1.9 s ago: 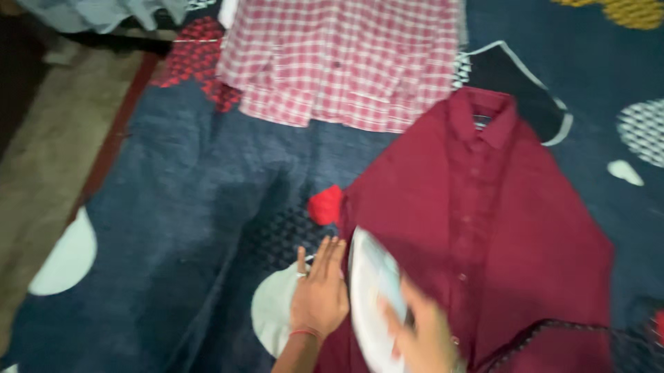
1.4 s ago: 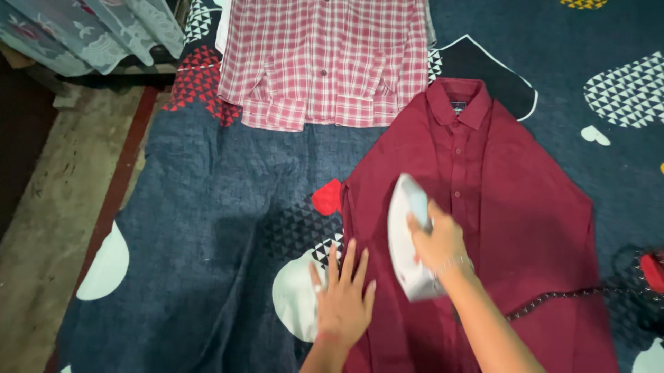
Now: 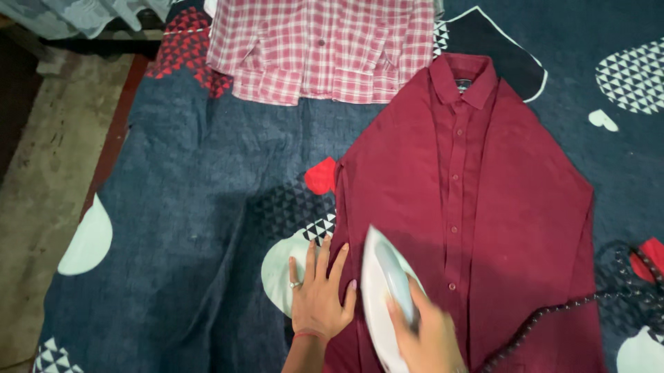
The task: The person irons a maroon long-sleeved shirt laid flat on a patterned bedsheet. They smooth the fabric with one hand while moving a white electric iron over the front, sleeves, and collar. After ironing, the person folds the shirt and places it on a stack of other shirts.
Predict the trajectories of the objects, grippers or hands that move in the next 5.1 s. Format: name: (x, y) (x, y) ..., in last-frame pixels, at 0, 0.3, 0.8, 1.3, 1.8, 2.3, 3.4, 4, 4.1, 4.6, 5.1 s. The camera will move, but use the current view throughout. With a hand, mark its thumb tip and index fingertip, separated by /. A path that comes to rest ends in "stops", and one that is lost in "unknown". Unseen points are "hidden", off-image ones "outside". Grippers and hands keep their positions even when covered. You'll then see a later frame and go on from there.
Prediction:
white electric iron: (393, 300) (412, 281) (371, 323) (354, 305) (364, 276) (369, 304) (370, 367) outside outside outside outside
black braided power cord: (597, 296) (597, 296) (597, 296) (597, 296) (597, 296) (597, 296) (597, 296) (586, 372) outside outside outside
left hand: (352, 285)/(344, 246) (346, 284)/(342, 247) (332, 276)/(330, 244) (322, 274)/(332, 247) (323, 272)/(332, 245) (330, 272)/(331, 241) (333, 297)/(335, 270) outside outside outside outside
right hand: (389, 305)/(404, 273) (417, 276)/(435, 253) (375, 317)/(400, 297) (356, 290)/(380, 271) (370, 264)/(392, 248) (374, 299)/(404, 285) (368, 365)/(388, 361) outside outside outside outside

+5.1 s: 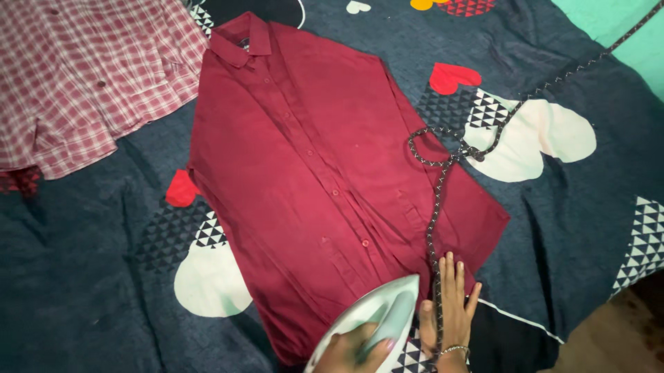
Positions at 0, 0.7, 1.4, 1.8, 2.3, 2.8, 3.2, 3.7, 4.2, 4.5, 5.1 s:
white electric iron: (371, 329) (379, 273) (412, 257) (427, 263) (398, 256) (347, 294) (316, 259) (321, 303) (304, 300) (305, 267) (264, 261)
left hand: (385, 346)/(384, 337) (385, 268)/(392, 273) (440, 236)/(429, 257) (459, 243)/(447, 265) (401, 239)/(400, 257) (349, 284)/(349, 284) (312, 256)/(321, 258) (330, 289)/(327, 288) (315, 294)/(307, 289) (316, 248)/(314, 247) (255, 249)/(267, 258)
right hand: (422, 298)/(445, 261) (415, 300)/(435, 263) (419, 303)/(456, 272) (417, 302)/(461, 272) (413, 303)/(454, 269) (411, 299)/(442, 263) (407, 297)/(445, 260) (406, 276)/(411, 264) (363, 253)/(372, 242) (357, 253)/(356, 237) (335, 260)/(350, 230)

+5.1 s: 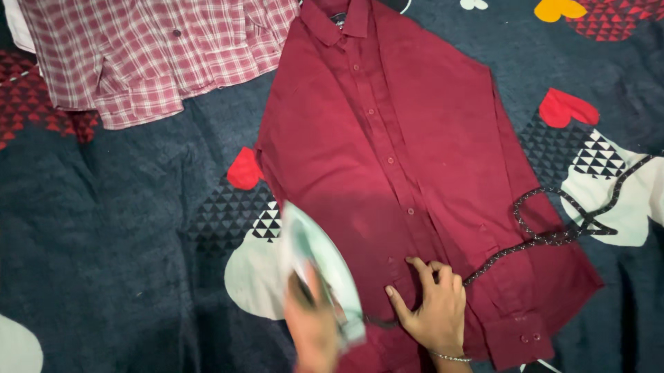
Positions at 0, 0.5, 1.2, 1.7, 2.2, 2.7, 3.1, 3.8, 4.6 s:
white electric iron: (317, 278) (340, 332) (327, 330) (290, 253) (506, 261) (560, 249) (589, 159) (509, 209) (486, 176)
black braided power cord: (555, 237) (555, 237) (555, 237) (562, 218) (653, 192) outside outside (577, 212) (577, 212)
left hand: (311, 264)/(320, 274) (325, 318)/(325, 314) (325, 323)/(327, 319) (274, 221)/(286, 233) (512, 237)/(501, 248) (583, 228)/(552, 235) (616, 135)/(587, 155) (521, 198)/(503, 214) (502, 158)/(481, 177)
right hand: (390, 288)/(412, 258) (396, 289)/(410, 262) (401, 290)/(413, 260) (475, 275)/(475, 264) outside (617, 234)/(653, 198) (596, 242)/(627, 206) (546, 170)/(544, 134) (524, 177)/(526, 146)

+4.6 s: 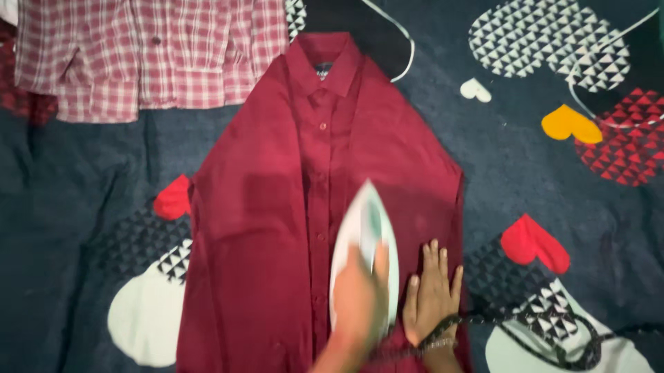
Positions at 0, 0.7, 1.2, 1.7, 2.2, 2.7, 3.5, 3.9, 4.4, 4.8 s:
white electric iron: (364, 264) (294, 306) (274, 216) (257, 215) (271, 304) (279, 298) (387, 285) (486, 241) (502, 270) (517, 256)
black braided power cord: (550, 332) (550, 332) (550, 332) (550, 332) (550, 332) (550, 332) outside outside outside outside
left hand: (382, 253)/(364, 263) (267, 297)/(258, 306) (248, 189)/(239, 208) (204, 188)/(204, 210) (223, 282)/(219, 300) (241, 304)/(234, 304) outside/(418, 332) (583, 349)/(579, 304) (571, 335)/(572, 322) (575, 325)/(579, 303)
right hand: (412, 279)/(427, 247) (306, 302)/(312, 259) (305, 301)/(308, 256) (301, 304)/(309, 256) (299, 300)/(312, 254) (299, 306)/(311, 256) (486, 326)/(506, 270) (618, 305)/(661, 254) (552, 333)/(602, 314) (558, 325)/(608, 305)

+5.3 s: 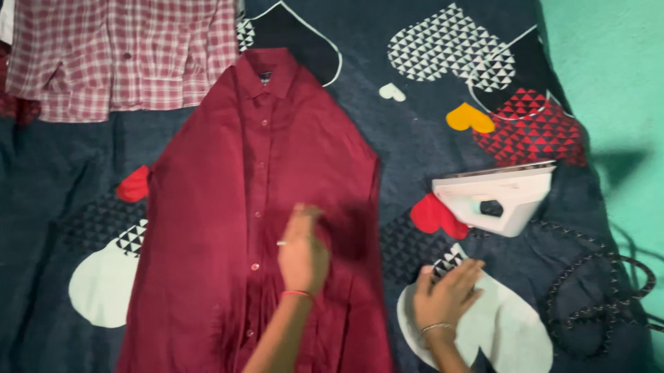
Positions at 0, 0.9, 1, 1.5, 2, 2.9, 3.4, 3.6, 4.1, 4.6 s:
maroon long-sleeved shirt: (259, 223) (259, 223) (259, 223) (259, 223) (259, 223) (268, 148) (172, 144) (11, 285) hidden hidden
left hand: (309, 239)/(317, 214) (236, 160)/(223, 137) (231, 123)/(222, 97) (227, 83)/(222, 53) (223, 72)/(222, 57) (221, 84)/(206, 37) (104, 49)/outside outside unknown
right hand: (425, 266)/(471, 258) (285, 171)/(293, 139) (285, 169)/(293, 137) (280, 130)/(293, 97) (288, 53)/(294, 33) (295, 82)/(295, 37) (275, 34)/outside (258, 34)/outside unknown

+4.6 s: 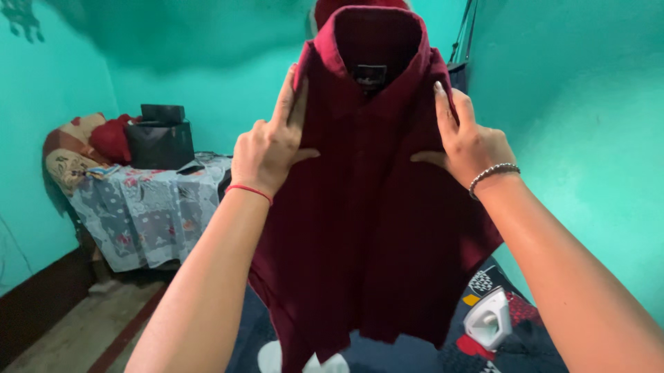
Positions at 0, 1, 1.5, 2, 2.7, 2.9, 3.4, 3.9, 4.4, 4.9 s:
maroon long-sleeved shirt: (365, 202) (351, 215) (346, 215) (328, 219) (320, 207) (319, 205) (326, 192) (354, 183) (380, 211) (387, 247)
left hand: (312, 159)/(303, 83) (290, 171)/(282, 99) (283, 166)/(283, 94) (287, 162)/(292, 98) (290, 152)/(300, 100) (293, 150)/(303, 102) (291, 136)/(311, 117) (308, 146)/(313, 109) (350, 192)/(349, 160) (359, 254)/(356, 227)
right hand: (450, 130)/(442, 86) (433, 131)/(411, 97) (393, 160)/(408, 102) (384, 173)/(408, 113) (379, 172)/(404, 117) (380, 172)/(404, 118) (390, 170)/(419, 128) (419, 157)/(432, 113) (417, 200)/(430, 171) (404, 249)/(407, 227)

